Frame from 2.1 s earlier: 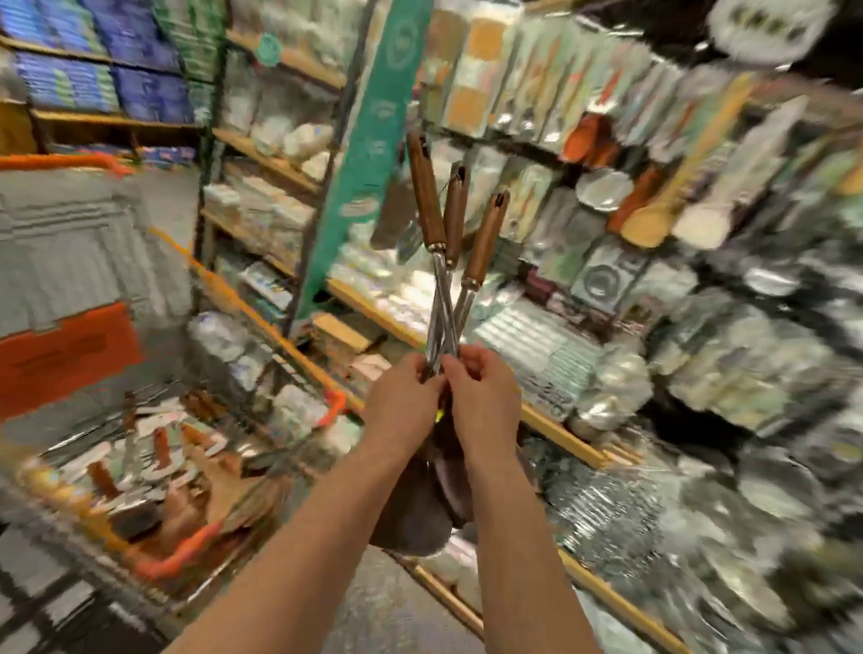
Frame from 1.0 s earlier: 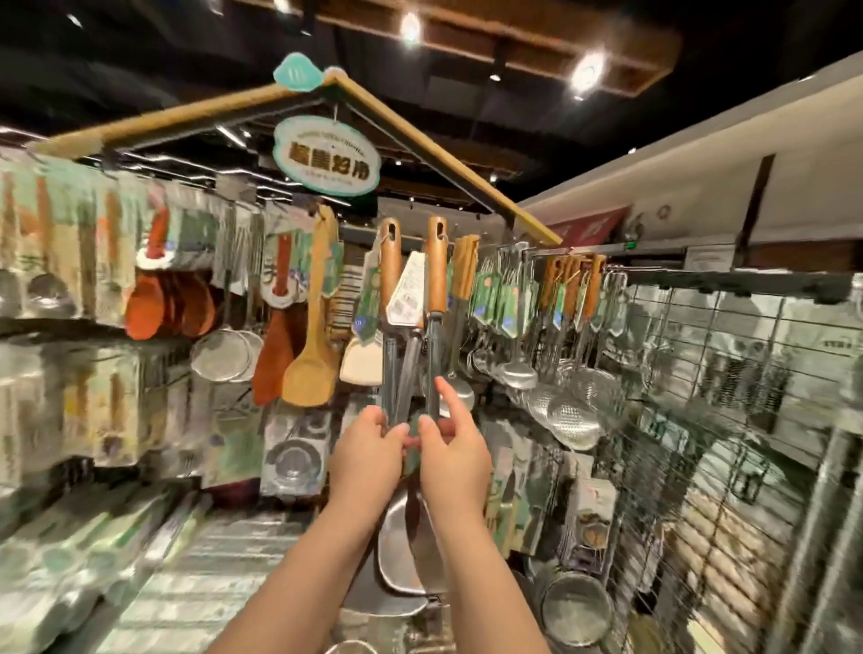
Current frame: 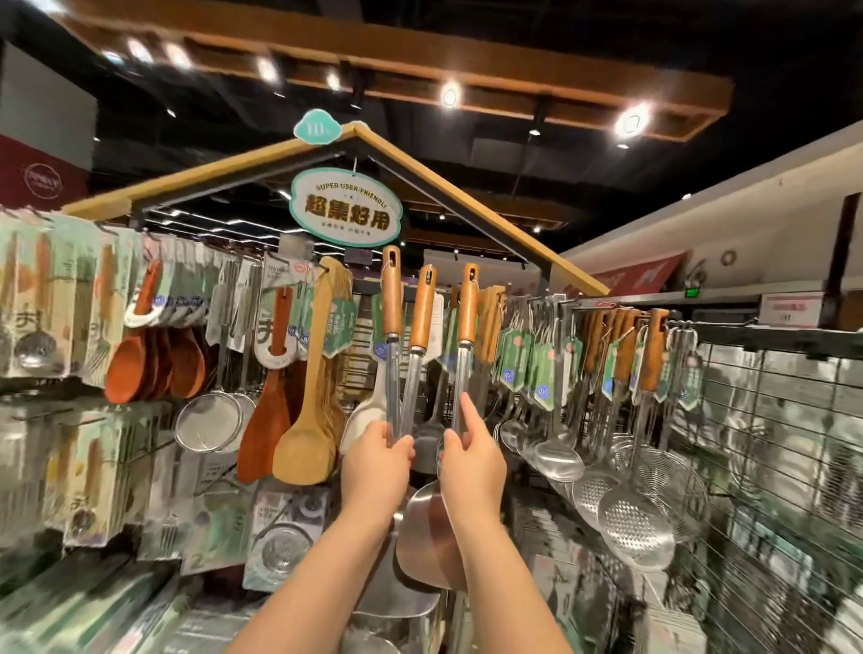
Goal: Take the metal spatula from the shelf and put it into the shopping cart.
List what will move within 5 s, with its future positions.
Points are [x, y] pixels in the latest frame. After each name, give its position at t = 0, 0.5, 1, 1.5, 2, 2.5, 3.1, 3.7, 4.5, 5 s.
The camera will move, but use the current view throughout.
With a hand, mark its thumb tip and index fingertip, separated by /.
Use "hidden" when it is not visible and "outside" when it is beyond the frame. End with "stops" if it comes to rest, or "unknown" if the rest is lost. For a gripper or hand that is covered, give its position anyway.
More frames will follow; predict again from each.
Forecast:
metal spatula with wooden handle: [460, 415] [444, 405] [437, 411] stops
metal spatula with wooden handle: [407, 425] [368, 432] [382, 441] [391, 456] [392, 468] [452, 425] [455, 425] [460, 425] [450, 411] [460, 409]
metal spatula with wooden handle: [394, 418] [357, 426] [371, 433] [378, 448] [380, 463] [364, 434] [363, 433] [369, 434] [362, 433] [375, 419]
left hand: [404, 437]/[401, 443] [362, 446]/[361, 458] [378, 453]/[372, 468] [390, 470]/[380, 487] [387, 486]/[389, 508] [364, 452]/[370, 468] [365, 453]/[369, 469] [369, 451]/[378, 461] [361, 453]/[366, 467] [376, 436]/[384, 435]
right hand: [450, 430]/[461, 390] [450, 448]/[454, 394] [416, 448]/[434, 414] [376, 502]/[376, 475] [380, 520]/[386, 480] [441, 454]/[458, 423] [447, 457]/[465, 422] [453, 457]/[472, 425] [447, 437]/[462, 413] [458, 445]/[472, 421]

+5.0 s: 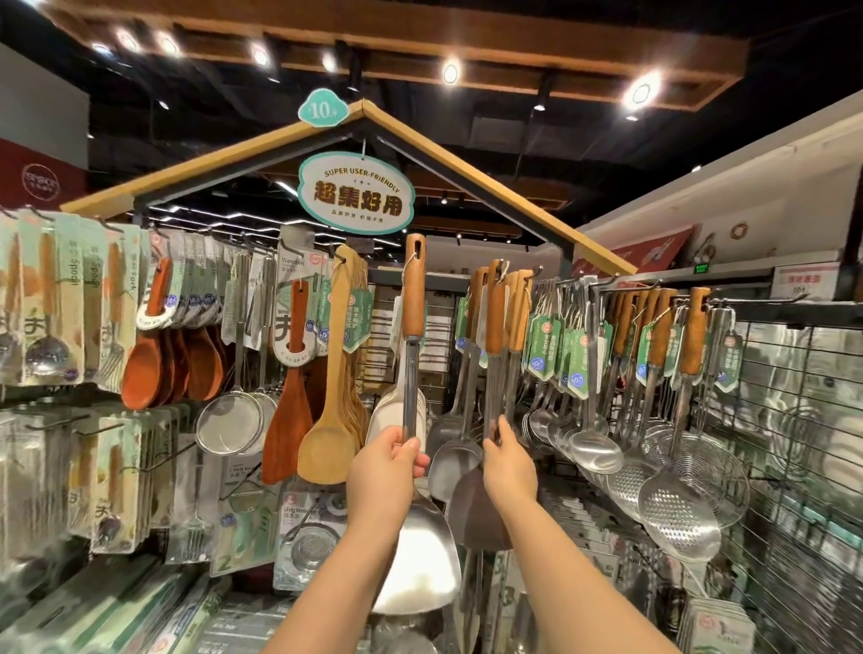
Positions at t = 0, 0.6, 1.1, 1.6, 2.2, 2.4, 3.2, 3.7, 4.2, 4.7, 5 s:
metal spatula with wooden handle: [410, 418] [467, 416] [494, 424] [485, 420] [493, 421] [490, 426] [471, 391] stops
left hand: [412, 435]/[421, 435] [468, 442]/[467, 458] [501, 444]/[492, 463] [486, 437]/[479, 457] [492, 439]/[489, 462] [491, 439]/[490, 460] [416, 420]/[427, 427] [408, 436]/[422, 438] [410, 499]/[417, 494] outside unknown
right hand: [492, 439]/[504, 413] [455, 463]/[474, 428] [481, 459]/[480, 449] [478, 449]/[475, 453] [489, 448]/[484, 446] [487, 450]/[481, 453] [456, 425]/[470, 443] [454, 456]/[482, 437] [449, 491]/[447, 479] outside unknown

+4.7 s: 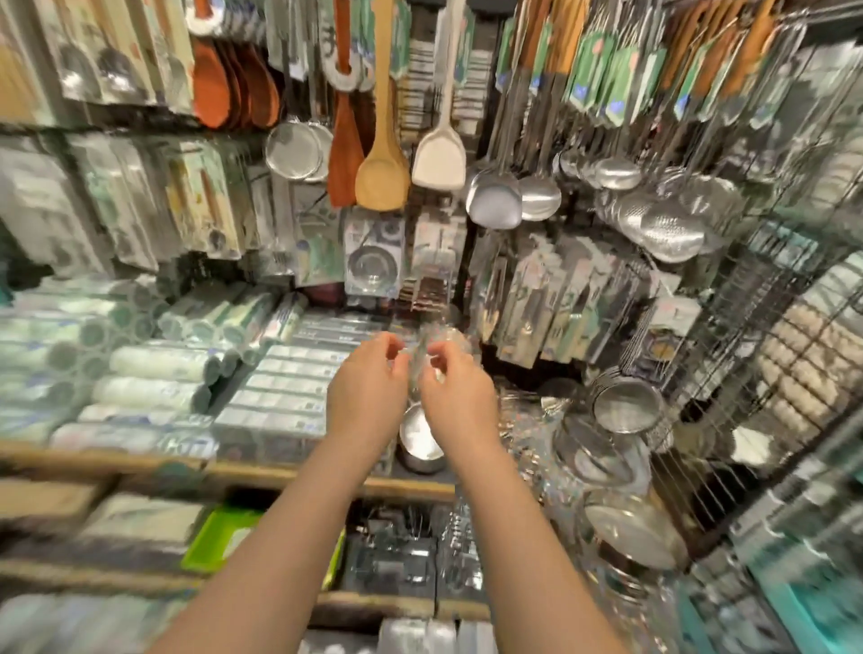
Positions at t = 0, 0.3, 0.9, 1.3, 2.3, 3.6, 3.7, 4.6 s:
left hand: [402, 348]/[400, 347] [308, 566]/[305, 532] outside outside outside outside outside outside
right hand: [426, 363]/[423, 349] [386, 568]/[388, 519] outside outside outside outside outside outside

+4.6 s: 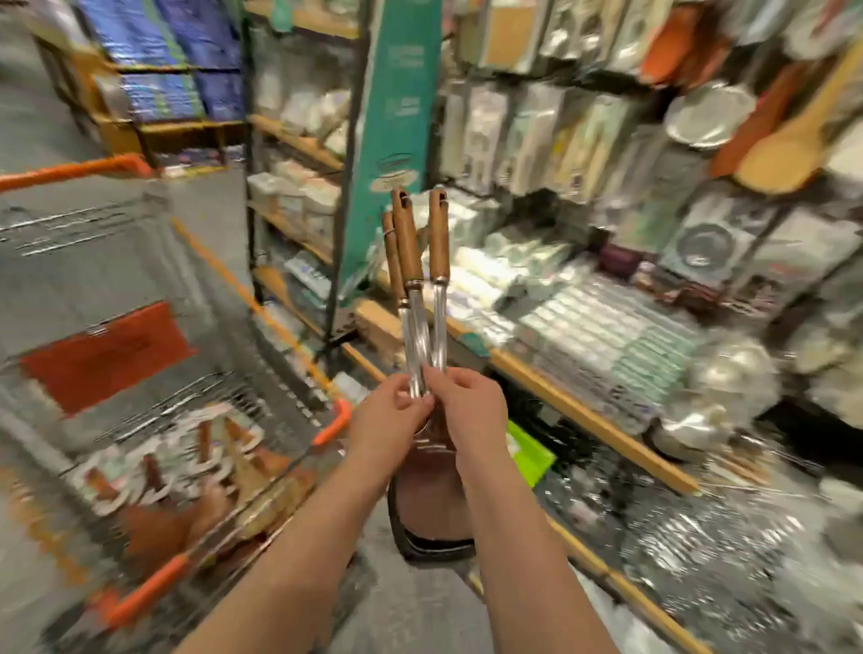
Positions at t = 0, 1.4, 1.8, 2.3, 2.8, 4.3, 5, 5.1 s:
metal spatula with wooden handle: [440, 361] outside outside outside outside outside stops
metal spatula with wooden handle: [425, 361] outside outside outside outside outside outside outside
metal spatula with wooden handle: [413, 367] outside outside outside outside outside outside outside
left hand: [438, 393]/[431, 388] outside outside outside outside outside outside outside
right hand: [422, 372]/[420, 392] outside outside outside outside outside outside outside

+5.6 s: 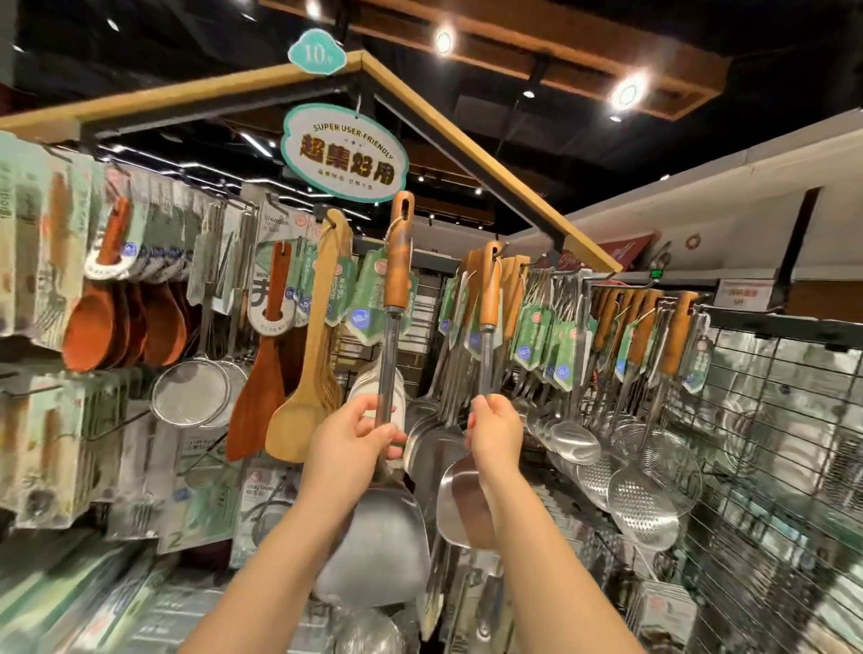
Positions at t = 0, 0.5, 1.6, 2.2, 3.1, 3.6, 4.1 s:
metal spatula with wooden handle: [485, 391] [462, 381] [470, 368] [470, 368] hidden hidden hidden
metal spatula with wooden handle: [386, 398] [375, 390] [484, 406] [479, 410] [454, 375] [452, 386] [440, 381]
left hand: [388, 428]/[400, 410] [373, 415]/[387, 400] [486, 435]/[495, 437] [480, 432]/[487, 442] [445, 407]/[449, 420] [440, 409]/[429, 397] [408, 435]/[393, 408]
right hand: [478, 400]/[474, 417] [458, 393]/[448, 399] [497, 357]/[495, 363] [493, 357]/[486, 362] [459, 357]/[455, 377] [460, 406]/[470, 399] [411, 422]/[443, 405]

